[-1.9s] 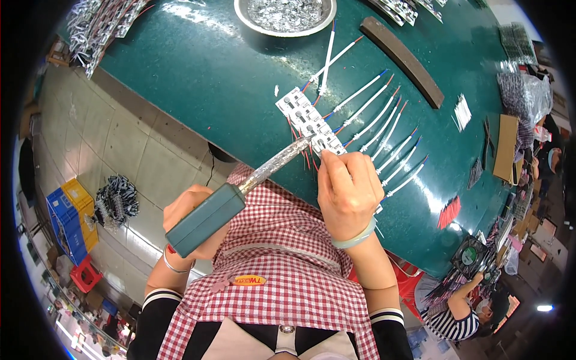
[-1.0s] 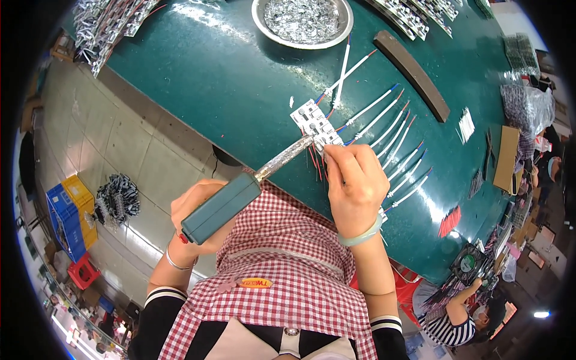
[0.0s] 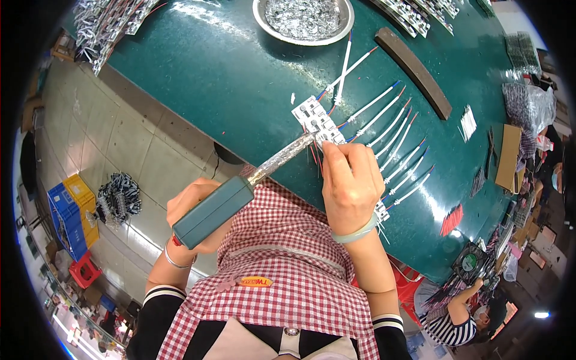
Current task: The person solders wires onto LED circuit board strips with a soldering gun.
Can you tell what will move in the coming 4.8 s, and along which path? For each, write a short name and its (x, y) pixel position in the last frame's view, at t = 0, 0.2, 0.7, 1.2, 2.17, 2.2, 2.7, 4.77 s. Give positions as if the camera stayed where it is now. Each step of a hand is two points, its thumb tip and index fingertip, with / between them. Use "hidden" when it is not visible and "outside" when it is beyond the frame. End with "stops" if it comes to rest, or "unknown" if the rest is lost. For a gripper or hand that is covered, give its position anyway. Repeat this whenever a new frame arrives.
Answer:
green soldering gun: (234, 194) (228, 190) (232, 178) (242, 177) (204, 174) (206, 172) (181, 162) hidden
white LED circuit board strip with cables: (340, 140) (340, 140) (340, 140) (340, 140) (340, 140) (340, 140) (331, 215) hidden
bunch of short white wires: (321, 143) (331, 153) (313, 130) (316, 130) (445, 133) (454, 133) hidden hidden
left hand: (231, 206)/(226, 192) (227, 204)/(223, 185) (224, 197)/(221, 182) (230, 194)/(226, 178) (214, 191)/(208, 170) (216, 191)/(209, 169) (196, 182)/(188, 166) unknown
right hand: (329, 154)/(329, 143) (339, 167)/(339, 152) (323, 137)/(323, 132) (326, 138)/(326, 131) (444, 141)/(445, 138) (454, 138)/(455, 136) (325, 212)/(318, 191) (341, 193)/(354, 172)

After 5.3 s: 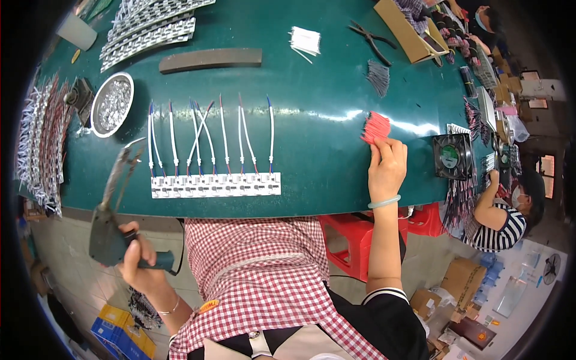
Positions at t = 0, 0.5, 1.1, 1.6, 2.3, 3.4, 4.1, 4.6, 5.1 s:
green soldering gun: (106, 225) (159, 244) (215, 253) (242, 252) (244, 252) (241, 252) (229, 256) (235, 252) (235, 253)
bunch of short red wires: (370, 139) (363, 148) (294, 192) (286, 194) (286, 194) (285, 193) (274, 196) stops
left hand: (131, 246)/(118, 223) (189, 262)/(167, 238) (229, 272)/(218, 258) (236, 266)/(233, 257) (241, 262)/(233, 256) (238, 261)/(232, 255) (231, 264)/(222, 254) stops
right hand: (373, 146)/(377, 140) (371, 152)/(370, 148) (306, 197)/(303, 191) (297, 201)/(292, 192) (297, 199)/(291, 193) (298, 203)/(292, 191) (284, 204)/(281, 194) (283, 203)/(277, 192) (284, 204)/(276, 191)

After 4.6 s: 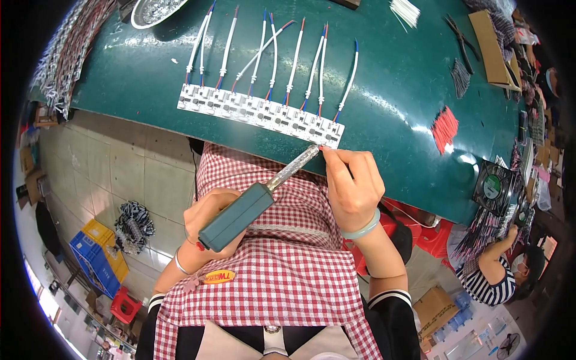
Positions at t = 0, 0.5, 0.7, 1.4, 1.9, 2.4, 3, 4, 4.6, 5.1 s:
green soldering gun: (254, 202) (253, 202) (244, 206) (238, 200) (243, 198) (230, 204) (233, 198) (216, 199) (221, 198) (195, 203)
bunch of short red wires: (322, 148) (322, 147) (320, 147) (308, 143) (309, 142) (305, 145) (295, 136) (281, 133) (283, 132) (308, 143)
left hand: (245, 213)/(241, 202) (243, 212)/(238, 203) (238, 212)/(233, 204) (232, 210)/(229, 197) (232, 210)/(229, 201) (227, 212)/(222, 199) (226, 210)/(222, 198) (215, 210)/(209, 196) (216, 209)/(210, 200) (204, 214)/(199, 202)
right hand: (329, 163)/(329, 148) (329, 165)/(328, 147) (329, 165)/(329, 148) (316, 160)/(314, 145) (318, 157)/(314, 143) (315, 158)/(313, 143) (307, 153)/(301, 137) (292, 146)/(286, 135) (295, 144)/(285, 134) (315, 153)/(317, 150)

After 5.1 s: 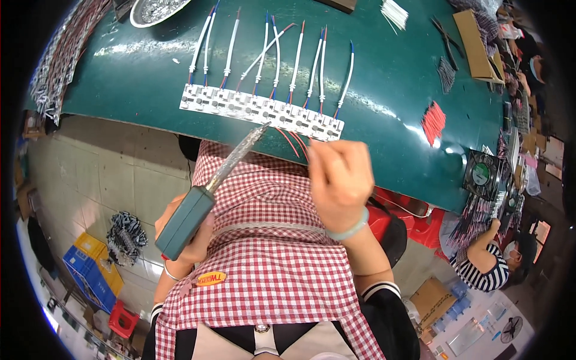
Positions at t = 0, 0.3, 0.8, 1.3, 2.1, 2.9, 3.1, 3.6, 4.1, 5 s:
green soldering gun: (196, 205) (202, 201) (201, 198) (212, 193) (188, 201) (179, 193) (177, 194) (187, 196) (199, 189) (197, 197)
bunch of short red wires: (311, 139) (344, 154) (273, 128) (272, 129) hidden hidden hidden hidden hidden hidden
bunch of short red wires: hidden hidden hidden hidden hidden (428, 129) (427, 131) (382, 108) (255, 126) (255, 126)
left hand: (206, 216)/(201, 203) (209, 213)/(204, 199) (206, 210)/(201, 200) (211, 206)/(204, 194) (204, 214)/(198, 204) (193, 206)/(183, 186) (194, 205)/(185, 192) (199, 208)/(191, 195) stops
right hand: (317, 150)/(319, 146) (348, 157)/(353, 158) (285, 138)/(284, 135) (282, 135)/(280, 132) (288, 137)/(289, 134) (429, 133)/(432, 133) (432, 132)/(434, 127) (387, 120)/(380, 112) (271, 136)/(258, 125) (271, 138)/(260, 124)

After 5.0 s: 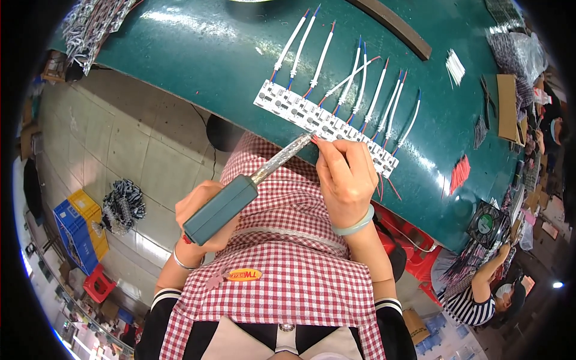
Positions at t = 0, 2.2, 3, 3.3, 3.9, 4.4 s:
green soldering gun: (238, 194) (220, 190) (228, 185) (229, 186) (209, 186) (222, 181)
bunch of short red wires: (315, 139) (301, 132) (290, 124) (289, 125) (280, 123) (277, 116)
left hand: (235, 203)/(232, 191) (220, 207)/(217, 191) (221, 202)/(219, 190) (220, 204)/(216, 193) (214, 201)/(208, 189) (213, 202)/(212, 191)
right hand: (325, 154)/(323, 140) (316, 145)/(310, 133) (307, 138)/(299, 126) (302, 138)/(300, 128) (297, 137)/(293, 124) (295, 130)/(287, 118)

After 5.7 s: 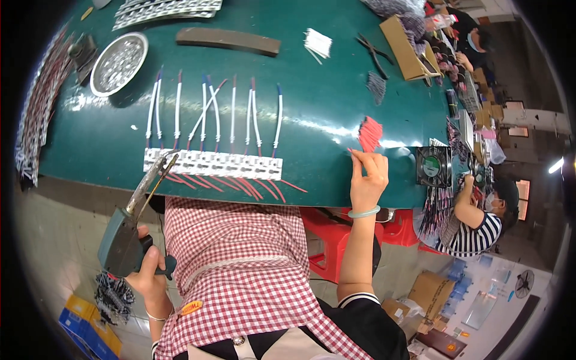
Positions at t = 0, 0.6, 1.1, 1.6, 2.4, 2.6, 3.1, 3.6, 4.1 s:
green soldering gun: (124, 229) (140, 225) (157, 222) (218, 234) (233, 235) (228, 240) (210, 241) (218, 236) (219, 235)
bunch of short black wires: hidden (369, 86) (368, 102) (278, 182) (276, 181) (277, 183) (280, 187) (266, 181) (265, 181)
left hand: (149, 247)/(129, 223) (167, 248)/(145, 221) (187, 250)/(165, 220) (219, 256)/(216, 241) (226, 251)/(221, 242) (223, 254)/(218, 246) (212, 255)/(211, 244) (215, 253)/(209, 239) (216, 250)/(210, 239)
right hand: (356, 156)/(356, 151) (373, 88)/(374, 88) (369, 111)/(369, 105) (291, 189)/(288, 181) (290, 193)/(284, 181) unknown

